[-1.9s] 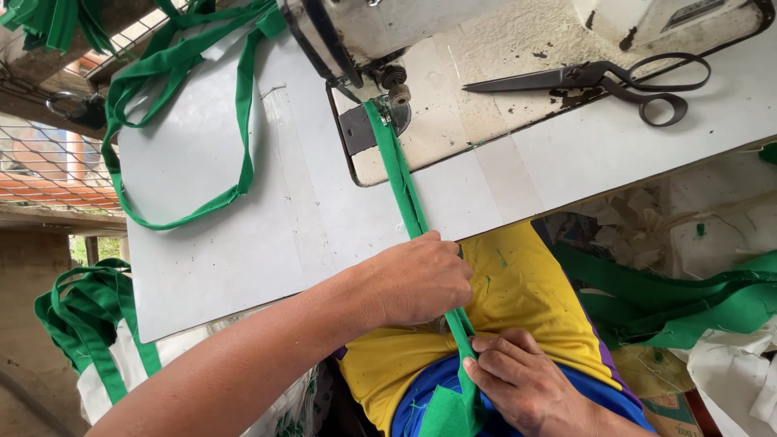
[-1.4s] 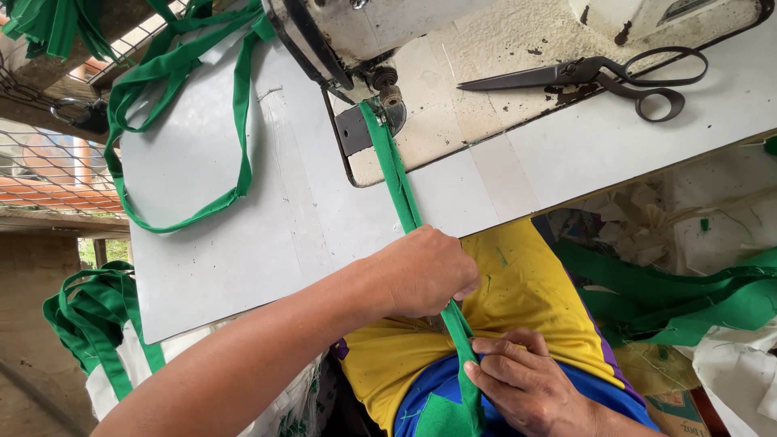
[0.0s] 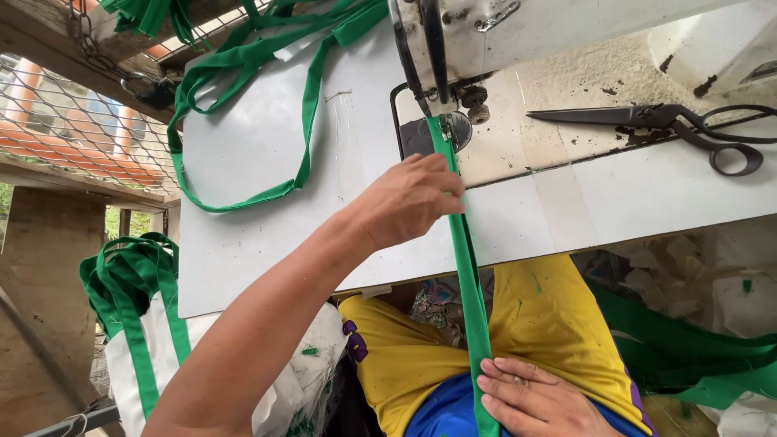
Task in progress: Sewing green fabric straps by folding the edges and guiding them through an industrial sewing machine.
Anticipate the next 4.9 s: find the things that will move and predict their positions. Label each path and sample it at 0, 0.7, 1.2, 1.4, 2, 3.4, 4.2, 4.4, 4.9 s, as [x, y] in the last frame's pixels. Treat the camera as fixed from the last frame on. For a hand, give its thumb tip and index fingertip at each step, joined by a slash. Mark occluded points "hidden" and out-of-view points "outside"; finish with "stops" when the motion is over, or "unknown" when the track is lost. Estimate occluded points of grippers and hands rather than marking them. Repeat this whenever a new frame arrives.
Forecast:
left hand: [451, 200]/[452, 216] [465, 226]/[466, 231] [473, 237]/[464, 242] [475, 229]/[454, 248] [465, 232]/[449, 250] [463, 238]/[452, 251] [479, 296]/[484, 299] [489, 303]/[484, 299] [455, 219]/[446, 195]
right hand: [510, 433]/[476, 400] [516, 398]/[521, 332] [515, 400]/[526, 329] [518, 400]/[526, 331] [504, 395]/[495, 379] [519, 394]/[489, 368] [522, 416]/[488, 400] [508, 413]/[493, 402] [522, 425]/[484, 397]

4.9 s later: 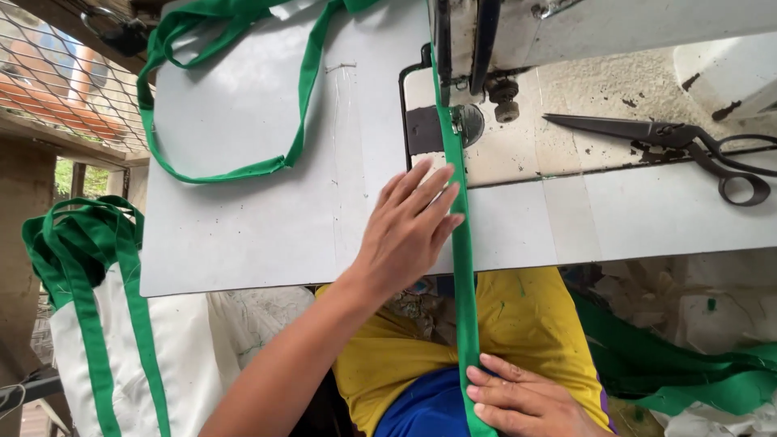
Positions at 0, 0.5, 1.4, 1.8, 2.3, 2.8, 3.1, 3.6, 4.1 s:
green fabric strap: [464, 261] [461, 260] [468, 251] [465, 254] [465, 228] [463, 200] [462, 175] [460, 153] [451, 121]
left hand: [460, 219]/[453, 191] [463, 218]/[452, 166] [466, 205]/[463, 174] [460, 225]/[457, 196] [460, 204]/[460, 177] [457, 172]/[457, 155] [468, 215]/[461, 188] [473, 201]/[464, 182] [468, 153]/[459, 143]
right hand: outside/[471, 405] [488, 431]/[467, 411] [488, 394]/[472, 376] [502, 401]/[473, 373] [480, 351]/[464, 333] [476, 293]/[462, 282] [485, 289]/[469, 281] [470, 271]/[460, 260] [466, 217]/[458, 211]

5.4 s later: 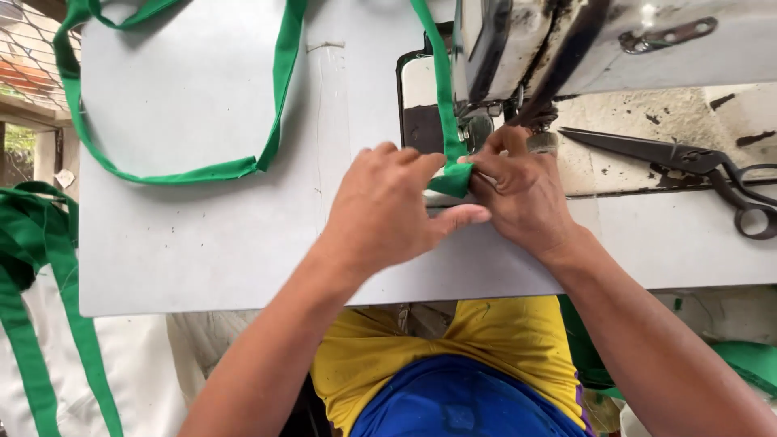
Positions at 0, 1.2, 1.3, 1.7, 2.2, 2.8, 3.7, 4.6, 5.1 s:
green fabric strap: [447, 109] [442, 92] [444, 93] [446, 95] [450, 107] [450, 108] [451, 106] [446, 107] [444, 75]
left hand: [472, 204]/[444, 169] [433, 221]/[437, 249] [458, 220]/[448, 247] [458, 246]/[453, 248] [457, 255]/[457, 254] [455, 256]/[456, 249] [456, 272]/[459, 266] [476, 228]/[470, 197] [466, 182]/[463, 163]
right hand: [463, 185]/[463, 166] [479, 244]/[482, 273] [478, 245]/[479, 273] [473, 248]/[473, 266] [471, 253]/[467, 265] [473, 252]/[461, 259] [463, 255]/[461, 250] [473, 265]/[462, 253] [463, 214]/[458, 208]

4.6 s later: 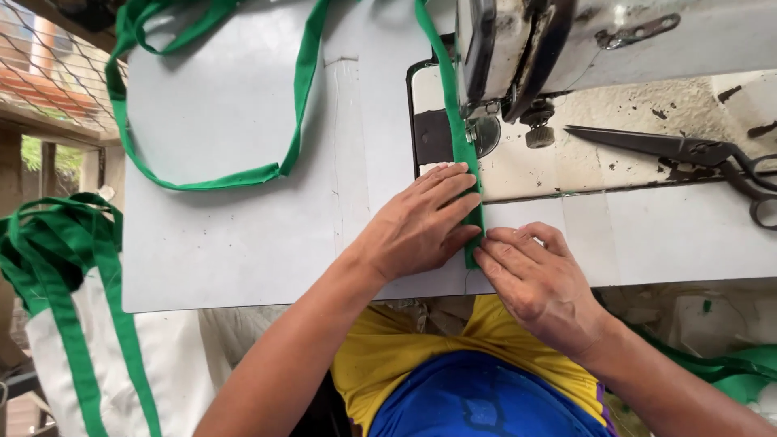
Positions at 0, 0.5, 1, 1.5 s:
green fabric strap: [454, 115] [451, 86] [451, 81] [453, 77]
left hand: [486, 229]/[480, 200] [476, 185]/[472, 167] [472, 170]/[469, 167] [450, 203]/[474, 189]
right hand: [484, 264]/[474, 253] [473, 216]/[469, 211] [472, 188]/[472, 185] [475, 230]/[476, 191]

